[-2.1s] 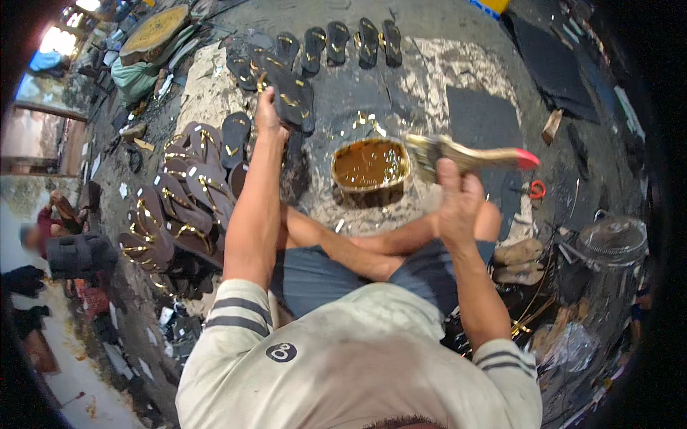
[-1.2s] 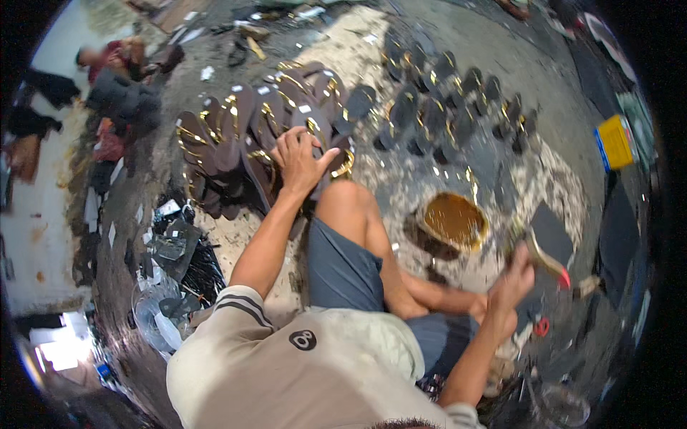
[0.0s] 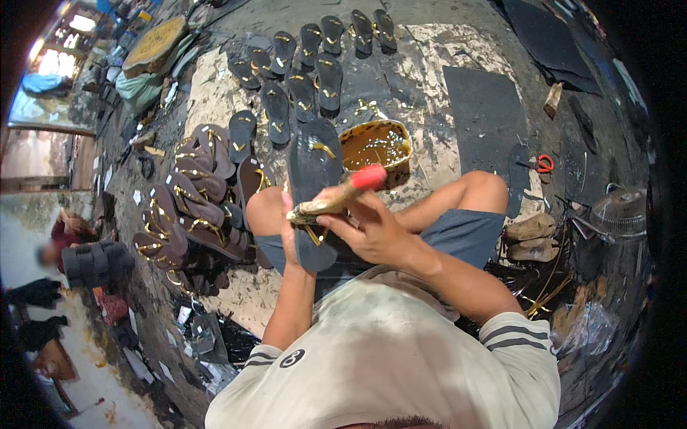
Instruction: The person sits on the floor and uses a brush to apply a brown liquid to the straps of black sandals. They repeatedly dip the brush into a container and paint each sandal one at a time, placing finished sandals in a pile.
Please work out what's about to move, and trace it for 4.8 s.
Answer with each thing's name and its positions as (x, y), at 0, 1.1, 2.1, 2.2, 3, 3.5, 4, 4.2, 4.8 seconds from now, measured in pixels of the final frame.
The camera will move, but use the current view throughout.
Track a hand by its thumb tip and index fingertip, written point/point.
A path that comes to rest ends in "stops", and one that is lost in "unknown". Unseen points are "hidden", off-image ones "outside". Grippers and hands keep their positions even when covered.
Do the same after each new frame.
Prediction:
wooden brush with red tip: (338, 195) (339, 161) (512, 161) (503, 159) (384, 118) (432, 82) (322, 95) (341, 118) (340, 219)
black sandal with gold straps: (316, 193) (320, 167) (352, 89) (360, 82) stops
black sandal with gold straps: hidden hidden hidden hidden (254, 225) (233, 209) (316, 199) (307, 196) (267, 161)
left hand: (286, 194)/(312, 176) (285, 167)/(306, 142) (346, 80)/(340, 80) (345, 78)/(338, 75) (243, 234)/(232, 218) (230, 216)/(227, 193) (286, 204)/(299, 174) (280, 209)/(294, 177) (246, 171)/(271, 142)
right hand: (324, 225)/(318, 201) (327, 191)/(319, 165) (488, 164)/(494, 153) (486, 162)/(488, 152) (375, 132)/(375, 123) (408, 88)/(404, 86) (305, 142)/(309, 118) (321, 144)/(318, 122) (322, 238)/(315, 223)

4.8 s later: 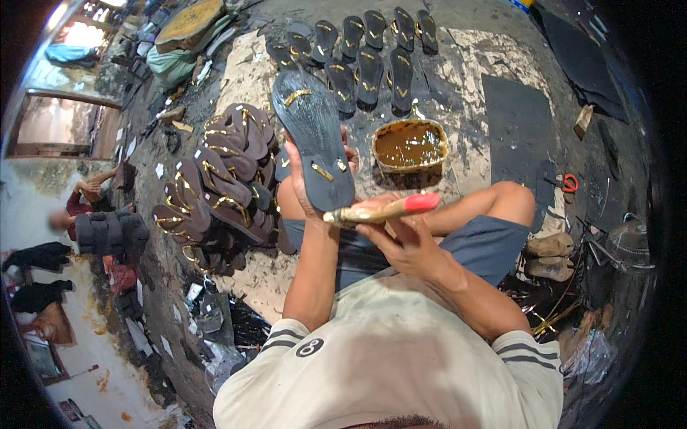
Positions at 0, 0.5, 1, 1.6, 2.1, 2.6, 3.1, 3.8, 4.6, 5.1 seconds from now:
wooden brush with red tip: (381, 210) (380, 187) (559, 190) (439, 119) (419, 116) (399, 133) (461, 133) (395, 133) (388, 192) (386, 174)
black sandal with gold straps: (313, 142) (345, 119) (422, 88) (426, 74) stops
black sandal with gold straps: hidden hidden hidden hidden (262, 156) (280, 220) (274, 210) (360, 165) (327, 127) (351, 114)
left hand: (287, 150)/(315, 125) (321, 117)/(352, 111) (422, 75)/(417, 80) (294, 169)/(291, 151) (273, 168)/(263, 144) (273, 252)/(267, 244) (283, 223)/(269, 201) (330, 160)/(365, 144) (291, 127)/(330, 110) (324, 109)/(353, 94)
right hand: (360, 228)/(356, 210) (370, 209)/(365, 189) (538, 185)/(532, 174) (426, 138)/(422, 140) (396, 144)/(394, 140) (400, 147)/(398, 135) (459, 142)/(460, 137) (378, 153)/(377, 132) (368, 204)/(366, 183) (376, 186)/(370, 163)

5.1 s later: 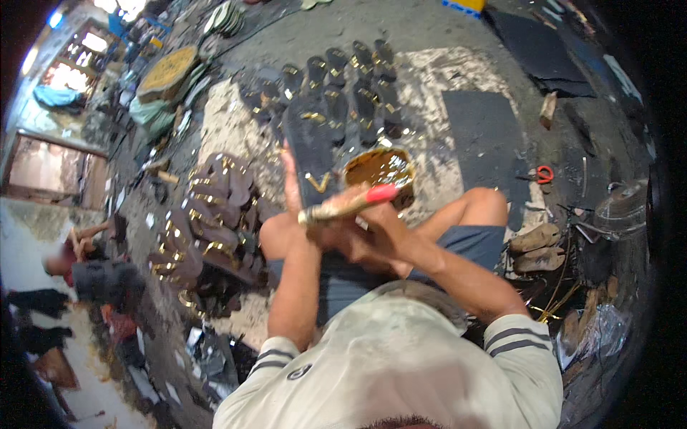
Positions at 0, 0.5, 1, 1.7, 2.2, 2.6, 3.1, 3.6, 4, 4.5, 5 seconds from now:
wooden brush with red tip: (347, 205) (545, 174) (501, 149) (376, 160) (450, 116) (366, 153) (407, 101) (365, 227) (356, 195) (476, 147) (446, 115)
black sandal with gold straps: (311, 156) (402, 100) stops
black sandal with gold straps: hidden hidden hidden (169, 257) (253, 235) (328, 178) (334, 192) (306, 158) (320, 147) (267, 159) (261, 154)
left hand: (287, 155)/(311, 137) (399, 98)/(404, 107) (383, 94)/(388, 97) (171, 254)/(169, 253) (267, 245)/(251, 226) (299, 178)/(323, 152) (298, 201)/(319, 175) (276, 163)/(306, 141) (290, 155)/(316, 141) (250, 153)/(256, 157) (242, 172)/(227, 166)
right hand: (340, 217)/(331, 198) (531, 183)/(531, 178) (494, 150)/(493, 152) (382, 173)/(384, 163) (441, 127)/(445, 128) (343, 167)/(344, 144) (381, 121)/(376, 110) (351, 247)/(343, 226) (342, 206)/(333, 189) (452, 155)/(454, 147) (434, 124)/(435, 118)

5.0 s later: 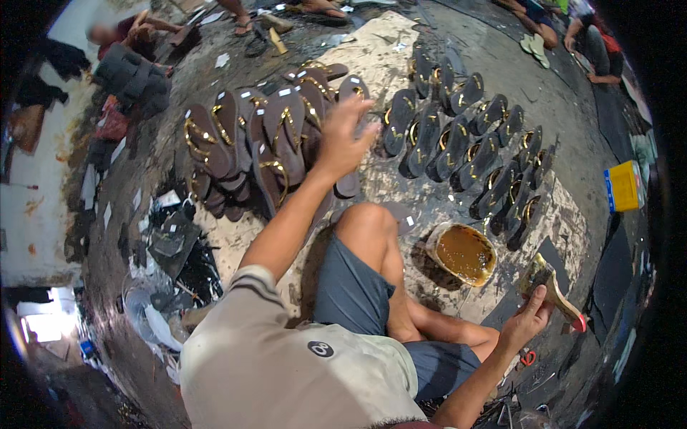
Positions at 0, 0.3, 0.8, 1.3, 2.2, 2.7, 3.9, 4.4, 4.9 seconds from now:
wooden brush with red tip: (553, 292) (524, 255) (514, 250) (563, 289) (546, 283) (431, 339) (529, 316) (528, 282) (472, 235)
black sandal with gold straps: hidden (263, 181) (330, 239) (359, 213) (437, 276) (446, 211) (425, 72) stops
black sandal with gold straps: hidden hidden hidden hidden hidden hidden hidden (281, 139) (249, 155)
left hand: (373, 127)/(364, 105) (261, 197)/(245, 185) (305, 246)/(298, 233) (340, 229)/(358, 207) (412, 272)/(439, 246) (424, 200)/(459, 210) (401, 91)/(400, 83) (276, 143)/(271, 134) (242, 165)/(240, 145)
right hand: (543, 289)/(544, 279) (509, 254)/(507, 246) (502, 262)/(508, 258) (559, 282)/(559, 274) (524, 286)/(531, 265) (411, 338)/(424, 334) (516, 311)/(508, 310) (509, 278)/(504, 270) (462, 248)/(469, 244)

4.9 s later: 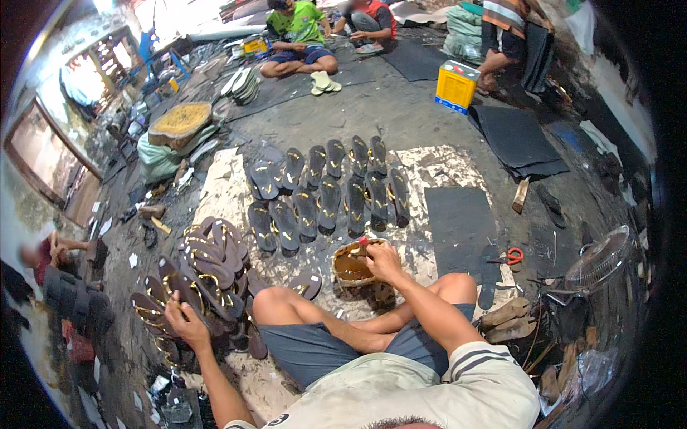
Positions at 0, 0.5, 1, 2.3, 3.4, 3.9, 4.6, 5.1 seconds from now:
wooden brush with red tip: (363, 248) (441, 212) (354, 263) (338, 255) (407, 224) (395, 229) (413, 241) (367, 218)
black sandal with gold straps: (180, 292) (251, 297) (324, 276) (325, 252) (276, 167) stops
black sandal with gold straps: hidden hidden hidden hidden (153, 317) (146, 306) (240, 295) (335, 275)
left hand: (184, 306)/(176, 295) (261, 310)/(251, 294) (305, 278)/(316, 258) (305, 254)/(323, 239) (215, 306)/(203, 304) (153, 308)/(148, 312) (250, 304)/(240, 290) (306, 267)/(322, 249)
right hand: (363, 261)/(368, 254) (425, 227)/(427, 227) (341, 275)/(339, 259) (331, 274)/(329, 260) (398, 235)/(398, 237) (382, 240)/(381, 236) (409, 248)/(412, 244) (349, 240)/(345, 231)

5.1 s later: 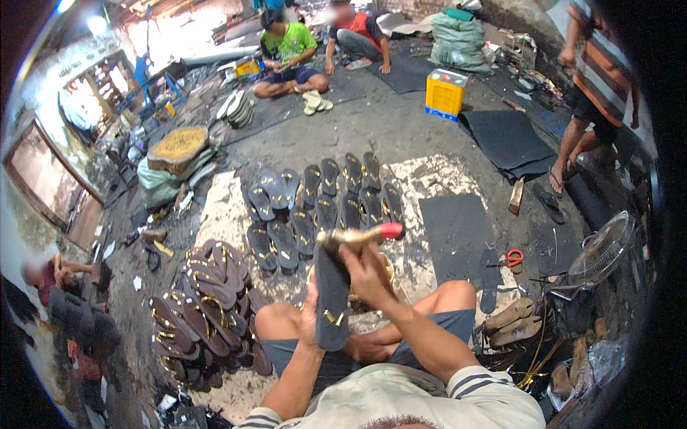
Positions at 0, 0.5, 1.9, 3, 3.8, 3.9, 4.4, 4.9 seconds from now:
wooden brush with red tip: (360, 236) (374, 252) (387, 265) (396, 247) (387, 245) (397, 268) (337, 299) (372, 225)
black sandal with gold straps: (332, 292) (334, 304) (338, 271) (297, 190) stops
black sandal with gold straps: hidden hidden (221, 308) (210, 325) (276, 329) (266, 322) (321, 295) (331, 299)
left hand: (304, 286)/(319, 268) (310, 303)/(322, 280) (314, 263)/(332, 255) (207, 331)/(202, 330) (287, 359)/(268, 340) (273, 345)/(261, 326) (289, 300)/(318, 289) (285, 312)/(312, 296)
right hand: (343, 257)/(340, 249) (363, 254)/(360, 243) (372, 277)/(369, 270) (386, 256)/(383, 255) (380, 261)/(380, 254) (406, 271)/(409, 263) (323, 315)/(321, 302) (355, 241)/(354, 226)

